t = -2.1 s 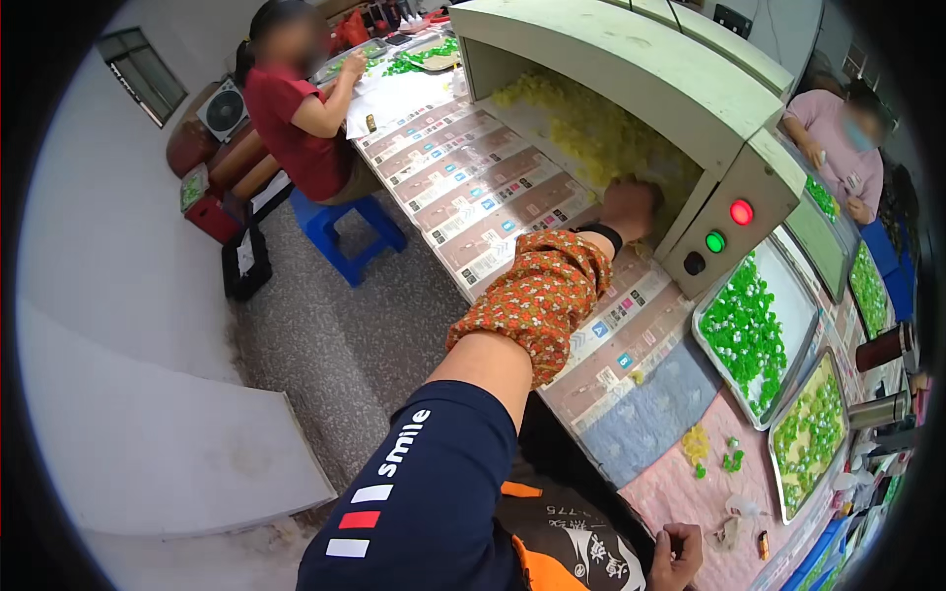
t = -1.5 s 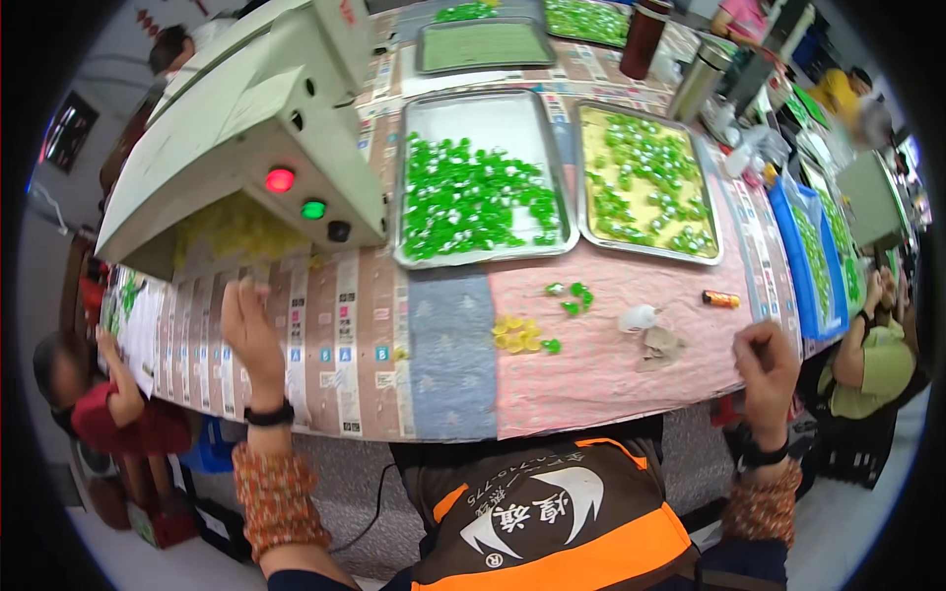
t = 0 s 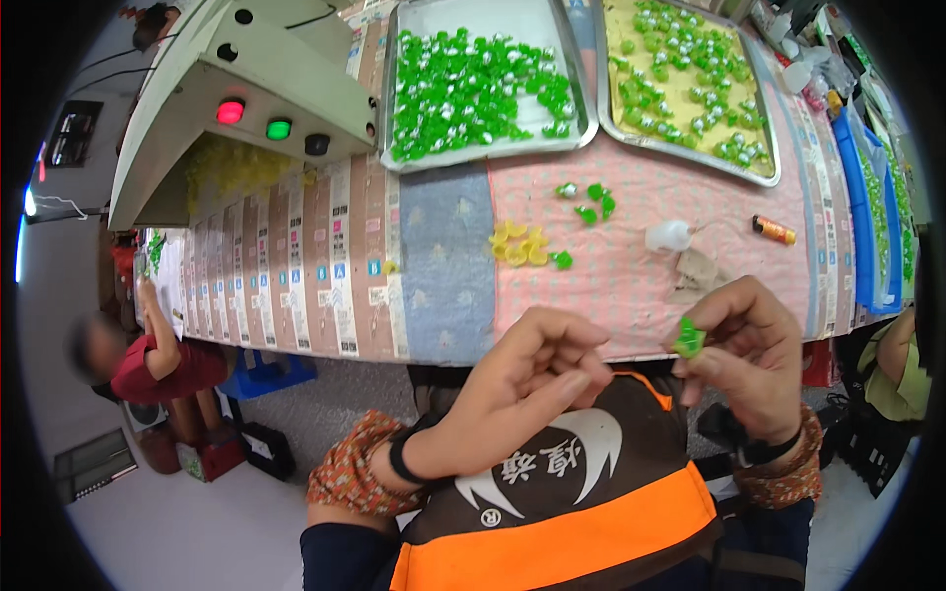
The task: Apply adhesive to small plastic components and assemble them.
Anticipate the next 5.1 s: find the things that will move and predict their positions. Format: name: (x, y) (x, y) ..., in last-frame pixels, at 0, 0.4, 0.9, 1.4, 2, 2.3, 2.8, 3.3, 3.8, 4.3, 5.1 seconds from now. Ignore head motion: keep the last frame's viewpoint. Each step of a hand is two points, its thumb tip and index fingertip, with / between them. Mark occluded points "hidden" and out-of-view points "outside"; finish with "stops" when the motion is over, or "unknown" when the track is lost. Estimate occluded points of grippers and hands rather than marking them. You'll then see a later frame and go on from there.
small green plastic toy: (687, 338) (585, 359) (572, 364) (568, 366) (561, 371) (560, 373) (562, 377) (559, 377) (551, 380) (548, 382) (538, 374)
left hand: (576, 384)/(593, 336) (572, 372)/(572, 351) (556, 375)/(560, 352) (553, 377)/(557, 357) (552, 374)/(551, 362) (551, 374)/(552, 363) (553, 377)/(552, 365) (546, 381)/(552, 365) (538, 384)/(546, 369) (538, 385)/(546, 370) (525, 379)/(534, 361)
right hand: (695, 357)/(698, 318) (597, 375)/(601, 349) (580, 376)/(585, 360) (575, 378)/(580, 367) (568, 381)/(566, 363) (570, 384)/(565, 369) (568, 387)/(573, 376) (571, 387)/(571, 379) (561, 392)/(565, 387) (558, 393)/(562, 388) (615, 359)/(633, 355)

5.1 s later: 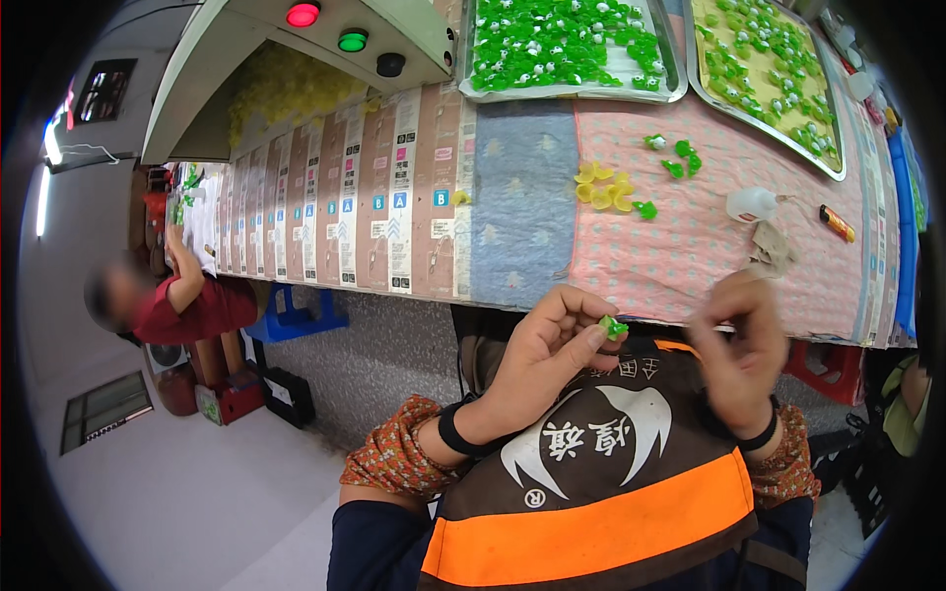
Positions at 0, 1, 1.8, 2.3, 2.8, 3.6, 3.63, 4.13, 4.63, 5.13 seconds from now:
white glue bottle: (751, 205) (774, 281) (699, 393) (696, 391) (691, 389) (689, 391) (689, 391) (758, 329) (769, 226) (765, 216)
small green plastic toy: (612, 328) (603, 332) (607, 342) (611, 345) (612, 348) (612, 350) (612, 350) (609, 345) (602, 333) (591, 327)
left hand: (599, 331)/(608, 314) (584, 324)/(606, 311) (591, 332)/(614, 322) (597, 338)/(617, 329) (598, 340)/(618, 329) (600, 338)/(618, 332) (600, 338)/(618, 332) (593, 334)/(615, 328) (582, 333)/(597, 318) (572, 332)/(580, 313)
right hand: (694, 321)/(716, 317) (769, 310)/(775, 250) (683, 405)/(689, 368) (678, 402)/(686, 366) (675, 400)/(683, 366) (674, 403)/(683, 370) (674, 403)/(682, 370) (741, 348)/(760, 285) (765, 239)/(770, 204) (763, 231)/(765, 198)

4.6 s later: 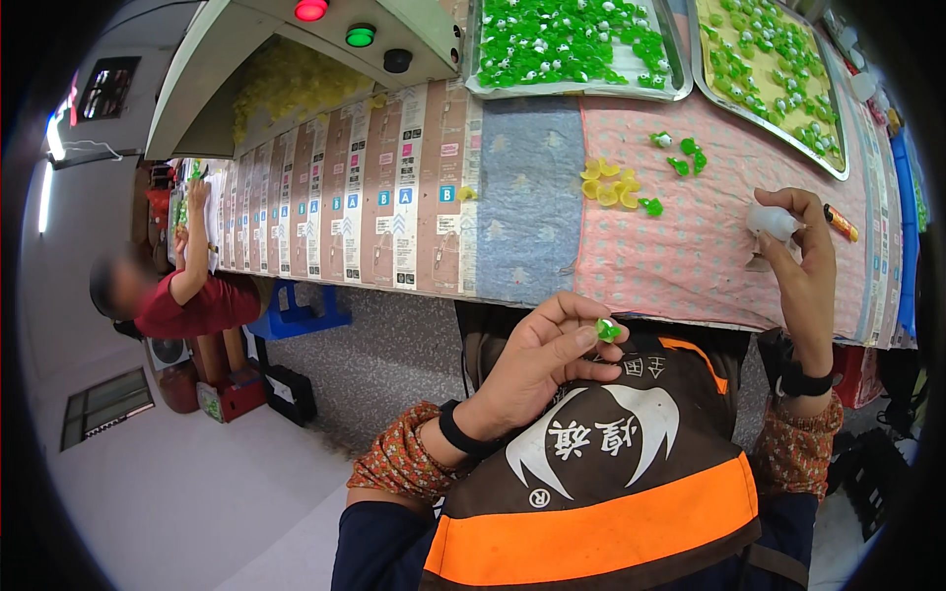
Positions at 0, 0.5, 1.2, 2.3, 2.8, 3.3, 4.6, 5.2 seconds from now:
white glue bottle: (773, 223) (768, 213) (747, 206) stops
small green plastic toy: (608, 329) (597, 323) (602, 324) (606, 346) (606, 348) (607, 348) (701, 340) hidden
left hand: (587, 329)/(602, 315) (577, 328)/(585, 310) (583, 331)/(589, 309) (589, 340)/(594, 333) (587, 339)/(593, 336) (588, 340)/(593, 336) (583, 333)/(583, 316) (550, 285)/(556, 280)
right hand: (769, 236)/(774, 202) (766, 228)/(769, 195) (732, 298)/(748, 258) (624, 354)/(630, 339) (622, 356)/(628, 342) (622, 357)/(628, 343) (718, 348)/(722, 329) (776, 83)/(776, 80)

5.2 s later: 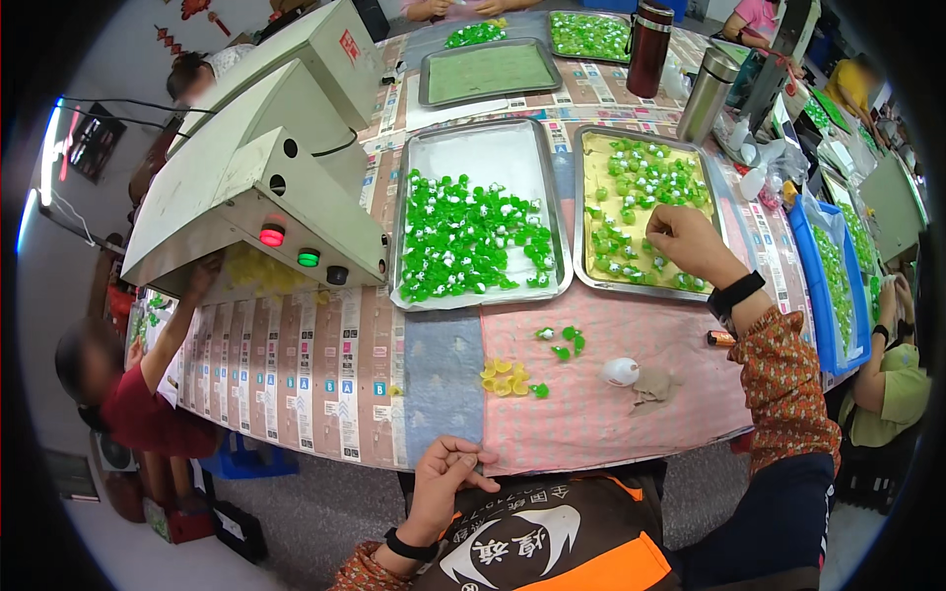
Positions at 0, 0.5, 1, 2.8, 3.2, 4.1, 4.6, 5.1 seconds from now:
small green plastic toy: hidden (629, 199) (684, 337) (523, 488) stops
left hand: (468, 453)/(473, 449) (464, 452)/(474, 447) (487, 467)/(496, 458) (513, 495)/(514, 483) (512, 496)/(512, 485) (509, 496)/(507, 485) (514, 498)/(511, 488) (517, 497)/(515, 486)
right hand: (657, 235)/(658, 230) (637, 203)/(628, 195) (681, 343)/(675, 315) (539, 495)/(538, 492) (538, 495)/(537, 492) (532, 491)/(533, 485) stops

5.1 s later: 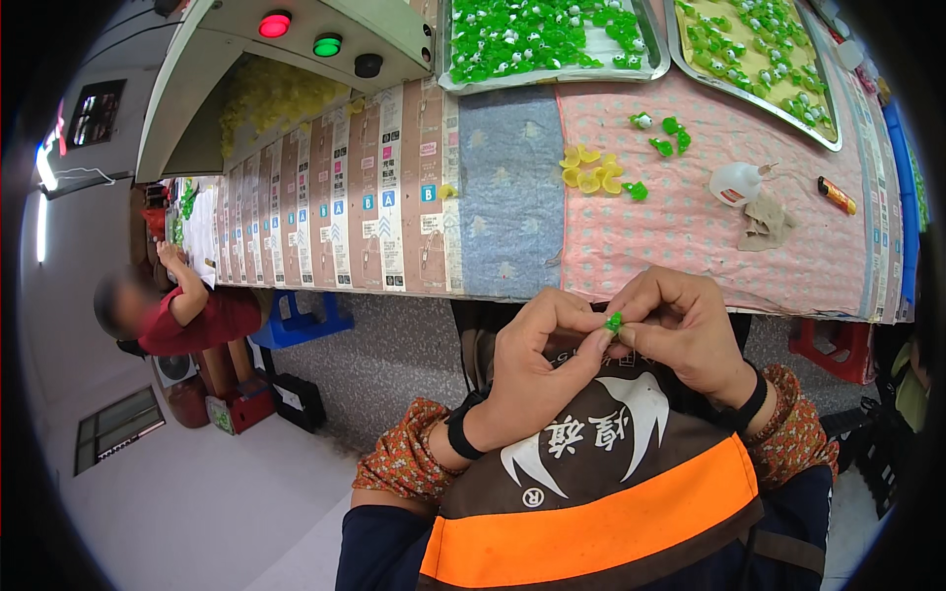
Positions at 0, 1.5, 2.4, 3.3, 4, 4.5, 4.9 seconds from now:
small green plastic toy: hidden hidden hidden hidden (833, 339) (800, 345) (777, 355)
left hand: (603, 337)/(602, 321) (529, 249)/(535, 257) (497, 249)/(479, 218) (599, 322)/(606, 304) (790, 392)/(809, 356) (782, 356)/(794, 332) (761, 359)/(772, 341)
right hand: (626, 327)/(628, 323) (789, 82)/(785, 67) unknown

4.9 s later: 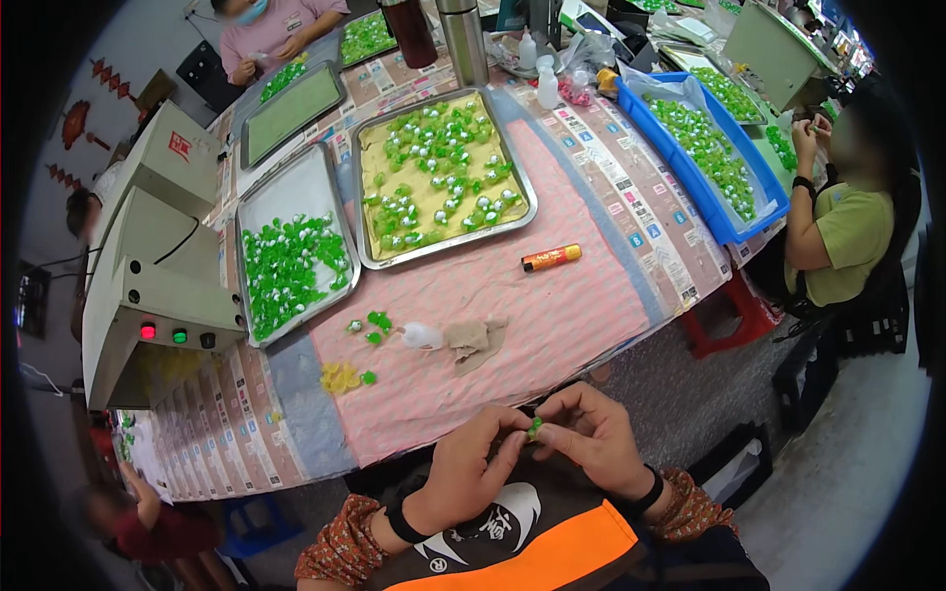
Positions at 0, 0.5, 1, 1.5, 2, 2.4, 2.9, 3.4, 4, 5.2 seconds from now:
small green plastic toy: (534, 428) (519, 424) (506, 433) (505, 435) (506, 434) (507, 433) (510, 432) (509, 432) (645, 299) hidden
left hand: (522, 440)/(522, 421) (514, 439)/(511, 419) (497, 441)/(505, 424) (497, 443)/(505, 424) (499, 440)/(506, 425) (499, 442)/(504, 426) (500, 444)/(505, 422) (500, 442)/(506, 420) (497, 441)/(506, 422) (521, 440)/(534, 422)
right hand: (545, 428)/(544, 411) (535, 428)/(531, 413) (519, 441)/(524, 435) (516, 442)/(521, 436) (518, 440)/(525, 436) (519, 439)/(523, 434) (522, 438)/(526, 434) (521, 435)/(525, 431) (661, 306)/(664, 296) (701, 254)/(695, 244)

